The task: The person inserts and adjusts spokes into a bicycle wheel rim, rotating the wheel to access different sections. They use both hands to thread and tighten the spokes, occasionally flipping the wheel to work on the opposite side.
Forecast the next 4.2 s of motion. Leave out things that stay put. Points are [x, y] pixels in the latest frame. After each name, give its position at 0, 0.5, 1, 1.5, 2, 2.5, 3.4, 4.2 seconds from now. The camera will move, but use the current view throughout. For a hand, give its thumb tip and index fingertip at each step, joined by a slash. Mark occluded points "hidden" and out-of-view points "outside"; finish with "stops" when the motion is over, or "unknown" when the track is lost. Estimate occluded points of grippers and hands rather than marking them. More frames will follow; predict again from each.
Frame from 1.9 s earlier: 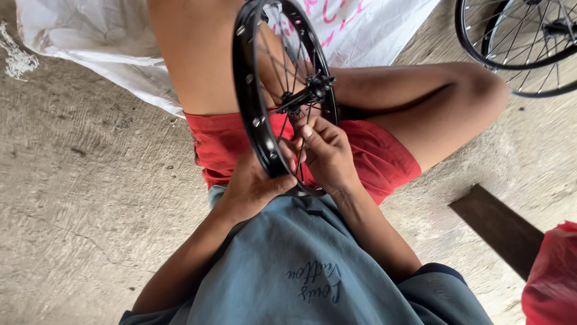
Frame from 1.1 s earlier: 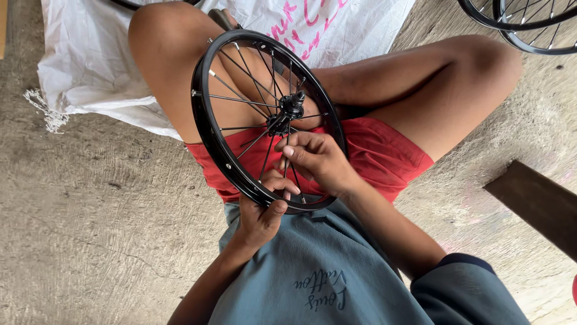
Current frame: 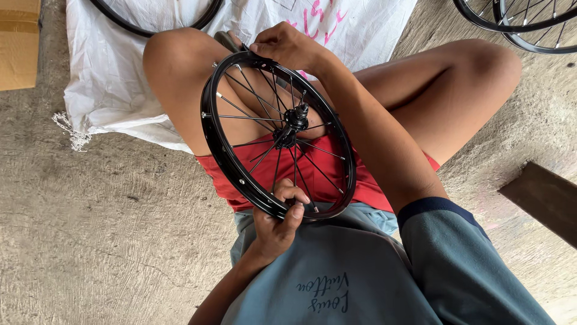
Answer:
small black spoked bicycle wheel: [279, 135] [220, 113] [191, 116] [212, 138] [156, 177] [113, 183] [92, 167] [99, 158]
left hand: [302, 204]/[305, 202] [254, 189]/[257, 186] [223, 196]/[232, 194] [237, 204]/[242, 202] [191, 236]/[198, 234] [136, 248]/[147, 244] [105, 234]/[117, 233] [81, 230]/[100, 230]
right hand: [236, 44]/[240, 52] [152, 10]/[181, 34] outside/[137, 23] [164, 66]/[159, 57] [45, 114]/[61, 112] [21, 81]/[74, 104] [57, 66]/[100, 86] [124, 65]/[144, 74]

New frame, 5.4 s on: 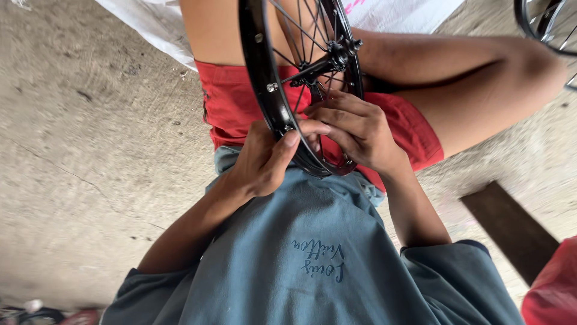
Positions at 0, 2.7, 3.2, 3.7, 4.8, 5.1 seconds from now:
small black spoked bicycle wheel: [303, 70] outside outside outside outside outside
left hand: [294, 131]/[326, 125] outside outside outside outside outside

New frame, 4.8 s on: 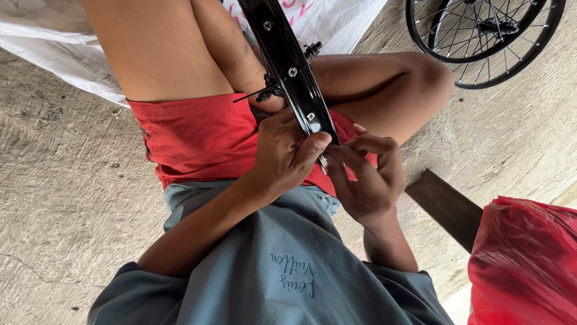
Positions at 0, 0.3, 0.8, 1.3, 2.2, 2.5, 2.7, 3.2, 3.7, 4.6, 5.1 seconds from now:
small black spoked bicycle wheel: [288, 76] [284, 62] [304, 78] [297, 76] [304, 88] [300, 90] [301, 91] [303, 89] [308, 84] [305, 63] [305, 64]
left hand: [330, 133]/[321, 139] [318, 131]/[321, 133] [317, 148]/[323, 145] [329, 147]/[328, 153] [371, 162]/[365, 162] [375, 168]/[365, 166] [380, 172]/[365, 167] [384, 172]/[366, 167] [392, 174]/[382, 166] [410, 159]/[389, 151] [413, 157]/[392, 162]
right hand: [328, 153]/[334, 147] [320, 161]/[330, 153] [341, 182]/[341, 162] [355, 187]/[351, 167] [369, 180]/[362, 165] [366, 187]/[357, 172] [359, 186]/[363, 169] [361, 186]/[372, 175] [368, 181]/[377, 170] [379, 170]/[390, 158] [396, 170]/[390, 156]

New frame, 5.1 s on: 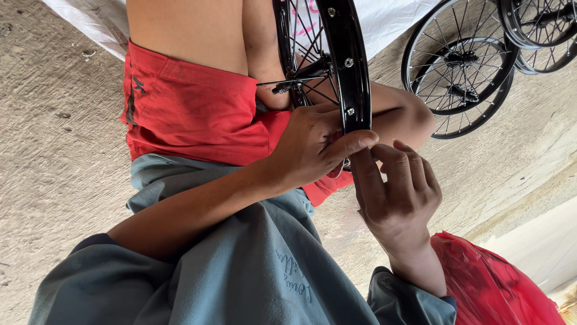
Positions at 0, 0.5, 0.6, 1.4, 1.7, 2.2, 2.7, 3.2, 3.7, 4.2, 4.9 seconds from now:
small black spoked bicycle wheel: [323, 66] [326, 66] [326, 66] [277, 74] [279, 72] [298, 62] [296, 70] [295, 70] [293, 73] stops
left hand: [374, 139]/[357, 146] [378, 139]/[358, 145] [378, 140]/[359, 145] [276, 133]/[282, 145] [241, 137]/[257, 148] [256, 156]/[244, 132] [252, 151]/[257, 142] [250, 145]/[248, 145] [251, 149]/[243, 144] [249, 148]/[247, 147] [248, 147]/[247, 148]
right hand: [359, 151]/[359, 139] [369, 158]/[366, 140] [370, 156]/[368, 139] [301, 138]/[296, 125] [277, 136]/[269, 119] [289, 132]/[278, 108] [286, 136]/[278, 112] [282, 134]/[276, 114] [278, 136]/[273, 114] [280, 137]/[273, 115] [282, 139]/[276, 117]

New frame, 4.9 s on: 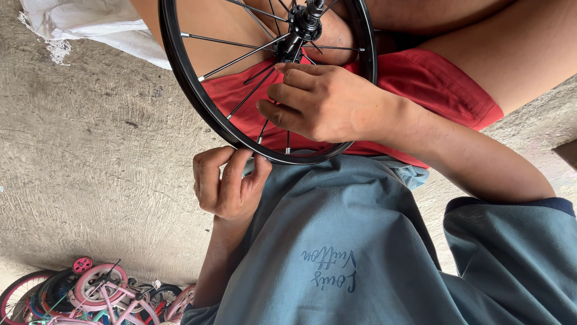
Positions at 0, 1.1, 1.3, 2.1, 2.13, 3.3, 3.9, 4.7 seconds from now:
left hand: [254, 143]/[247, 148] [253, 143]/[245, 143] [254, 141]/[245, 143] [257, 143]/[245, 142] [257, 143]/[244, 142] [259, 139]/[248, 136] [262, 135]/[253, 134] [266, 129]/[254, 131]
right hand: [288, 121]/[265, 102] [291, 118]/[269, 100] [289, 119]/[266, 99] [289, 120]/[266, 102] [289, 120]/[266, 102] [290, 114]/[267, 97] [292, 110]/[269, 93] [295, 107]/[271, 90]

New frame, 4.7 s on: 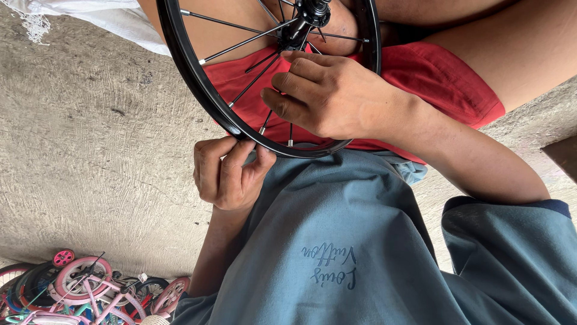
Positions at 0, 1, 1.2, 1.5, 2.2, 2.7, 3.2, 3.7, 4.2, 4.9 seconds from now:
small black spoked bicycle wheel: [271, 28] [274, 29] [274, 30] [273, 31] [329, 47] [385, 50] [382, 96] [358, 94] [360, 103] [357, 102]
left hand: [261, 135]/[248, 136] [259, 136]/[250, 138] [260, 135]/[250, 137] [257, 141]/[243, 139] [284, 140]/[267, 129] [322, 155]/[307, 156] [331, 197]/[320, 190] [318, 207]/[307, 196] [315, 198]/[304, 197] [325, 200]/[312, 198]
right hand: [293, 111]/[268, 92] [293, 111]/[270, 93] [292, 112]/[269, 93] [294, 115]/[270, 95] [318, 129]/[319, 114] [361, 147]/[365, 130] [370, 188]/[366, 166] [351, 193]/[334, 172] [346, 182]/[329, 166] [349, 194]/[330, 175]

